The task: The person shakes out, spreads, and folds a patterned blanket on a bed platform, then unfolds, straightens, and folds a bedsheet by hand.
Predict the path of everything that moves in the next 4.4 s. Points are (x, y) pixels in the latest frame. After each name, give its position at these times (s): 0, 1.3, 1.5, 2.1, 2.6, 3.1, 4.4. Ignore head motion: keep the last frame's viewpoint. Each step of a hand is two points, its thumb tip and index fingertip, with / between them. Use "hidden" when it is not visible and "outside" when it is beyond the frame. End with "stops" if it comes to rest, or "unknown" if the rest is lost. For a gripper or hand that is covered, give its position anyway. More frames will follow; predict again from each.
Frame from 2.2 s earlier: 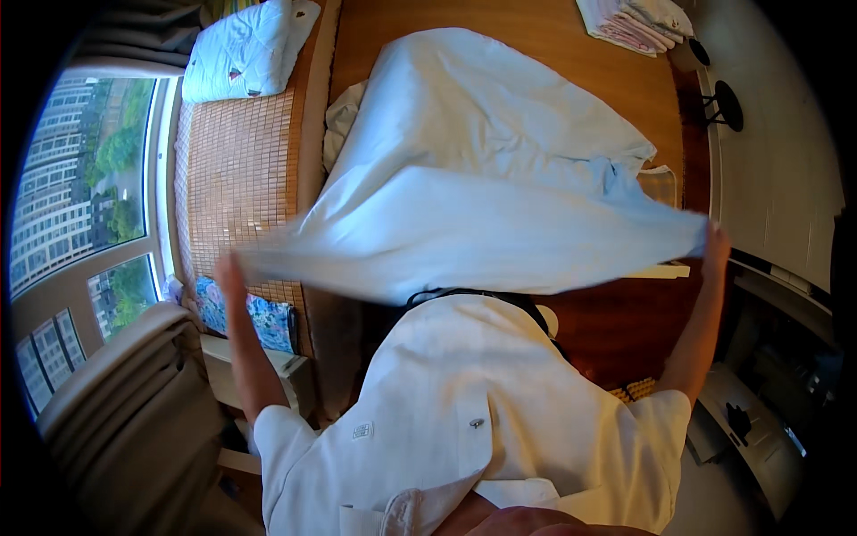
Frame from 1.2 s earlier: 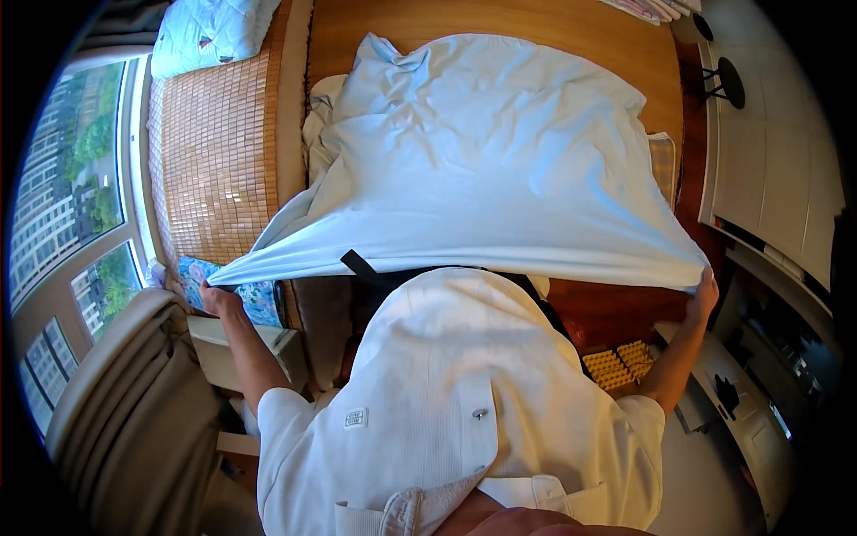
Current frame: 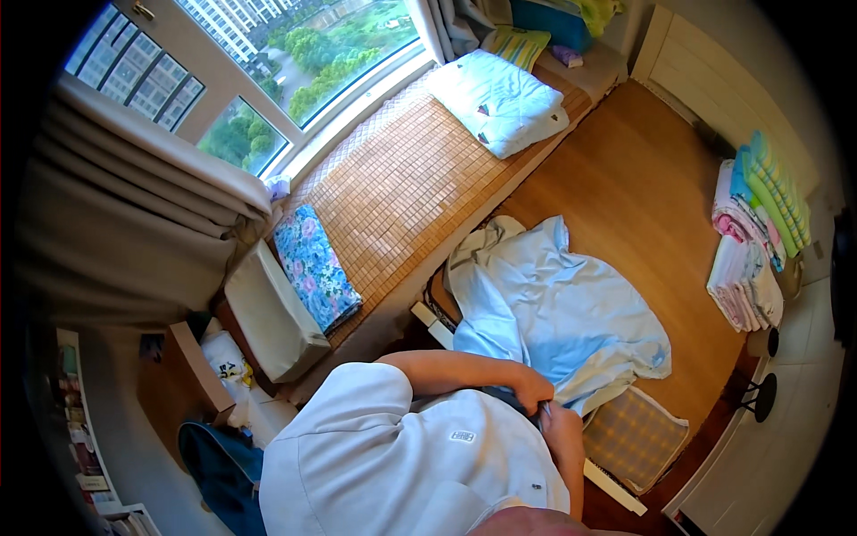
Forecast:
light blue bedsheet: (556, 311) (584, 322) (595, 329) (608, 349) (608, 351) (601, 339) (658, 301)
left hand: (528, 413)/(534, 409) (558, 384)/(555, 382) (558, 374)/(551, 373) (555, 380)/(552, 377) (554, 377)/(552, 375) (547, 372)/(546, 371) (379, 110)/(383, 110)
right hand: (545, 410)/(549, 411) (570, 412)/(576, 415) (577, 403)/(582, 405) (578, 413)/(579, 410) (548, 416)/(554, 416) (538, 415)/(542, 415) unknown

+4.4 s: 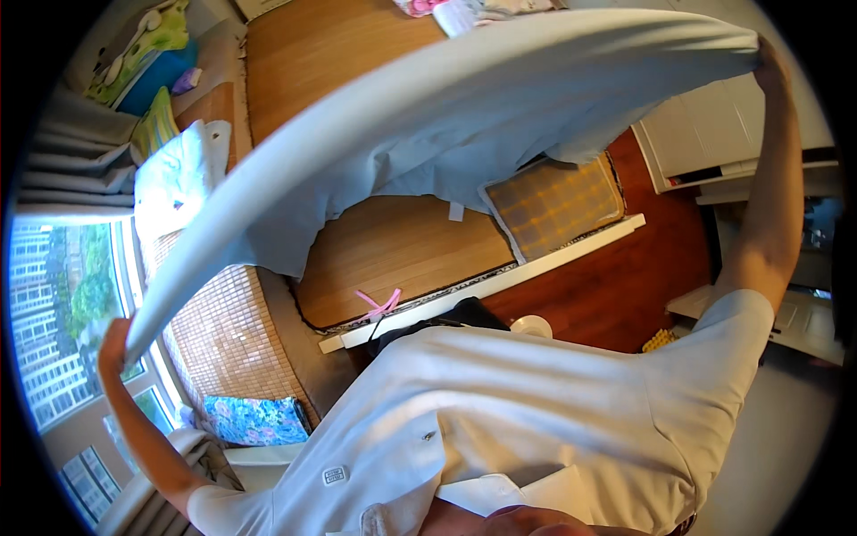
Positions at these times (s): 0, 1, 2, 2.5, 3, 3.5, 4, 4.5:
light blue bedsheet: (422, 121) (435, 202) (448, 193) (444, 196) (445, 192) (444, 193) (439, 199) (441, 200)
left hand: (134, 322)/(136, 316) (290, 188)/(281, 143) (351, 229)/(350, 227) (343, 229)/(341, 220) (342, 229)/(340, 217) (347, 208)/(347, 203) (369, 187)/(360, 202) (264, 237)/(250, 240)

